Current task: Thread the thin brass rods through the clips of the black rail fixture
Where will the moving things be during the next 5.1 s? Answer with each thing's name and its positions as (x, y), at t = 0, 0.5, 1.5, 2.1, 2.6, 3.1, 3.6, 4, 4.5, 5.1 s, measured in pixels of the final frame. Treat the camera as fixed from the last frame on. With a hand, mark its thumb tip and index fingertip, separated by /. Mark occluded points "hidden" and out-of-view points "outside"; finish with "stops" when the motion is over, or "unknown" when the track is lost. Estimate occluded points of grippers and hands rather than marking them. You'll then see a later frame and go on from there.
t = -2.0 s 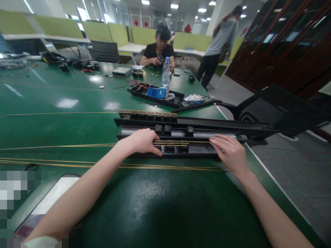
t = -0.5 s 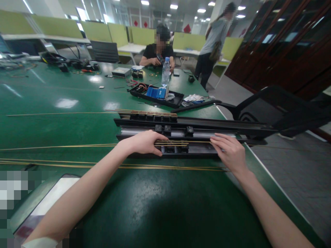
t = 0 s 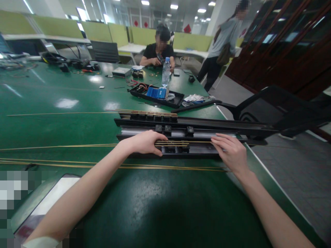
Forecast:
left hand: (163, 155)/(168, 140) (163, 155)/(168, 140) (162, 155)/(168, 140) (163, 155)/(169, 141) (163, 156)/(168, 140) (168, 154)/(169, 141) (173, 153)/(169, 142) stops
right hand: (214, 144)/(211, 142) (214, 144)/(211, 142) (216, 145)/(213, 140) (194, 143)/(189, 140) (193, 143)/(189, 143) (194, 143)/(190, 142) (194, 143)/(191, 142) (195, 143)/(191, 142) (195, 143)/(191, 142) (198, 143)/(194, 143)

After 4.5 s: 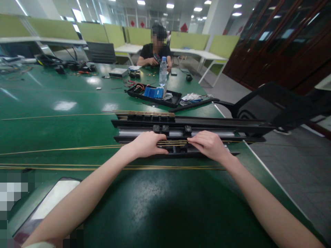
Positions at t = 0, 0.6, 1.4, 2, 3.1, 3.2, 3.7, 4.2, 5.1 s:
right hand: (192, 142)/(188, 142) (195, 142)/(191, 142) (205, 143)/(201, 142) (210, 144)/(206, 141) (240, 144)/(237, 141) (241, 143)/(238, 140) (195, 146)/(187, 140) (193, 144)/(186, 142) (200, 144)/(196, 142)

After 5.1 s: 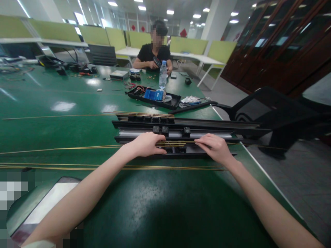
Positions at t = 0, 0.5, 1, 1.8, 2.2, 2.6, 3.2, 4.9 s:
right hand: (199, 144)/(194, 142) (201, 142)/(199, 142) (205, 142)/(208, 144) (219, 142)/(224, 145) (226, 142)/(231, 145) (231, 143)/(234, 145) (236, 144)/(239, 145) unknown

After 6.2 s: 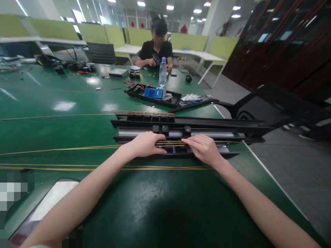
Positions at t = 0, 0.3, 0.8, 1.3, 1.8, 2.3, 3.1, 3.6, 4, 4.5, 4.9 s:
right hand: (191, 144)/(182, 140) (191, 144)/(182, 140) (191, 144)/(182, 140) (192, 144)/(183, 139) (190, 143)/(188, 142) (191, 144)/(188, 141) (192, 143)/(191, 143) (194, 143)/(192, 143) (199, 143)/(201, 143) (203, 142)/(207, 146) (206, 142)/(218, 147)

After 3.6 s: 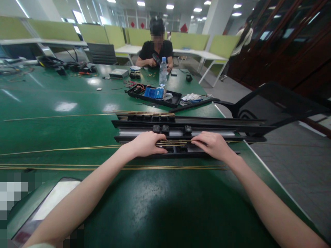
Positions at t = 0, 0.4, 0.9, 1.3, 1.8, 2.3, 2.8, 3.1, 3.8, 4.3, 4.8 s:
right hand: (195, 142)/(193, 142) (199, 142)/(201, 143) (204, 142)/(208, 146) (206, 141)/(218, 147) (206, 141)/(220, 146) (207, 141)/(220, 146) (213, 134)/(217, 138) (208, 134)/(208, 136) (192, 138)/(201, 146) stops

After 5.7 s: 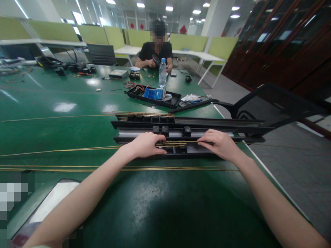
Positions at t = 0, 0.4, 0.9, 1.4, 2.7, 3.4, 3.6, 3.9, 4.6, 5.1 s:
right hand: (200, 143)/(198, 143) (204, 144)/(200, 143) (207, 144)/(203, 143) (212, 145)/(208, 142) (184, 140)/(187, 144) (185, 141)/(191, 147) stops

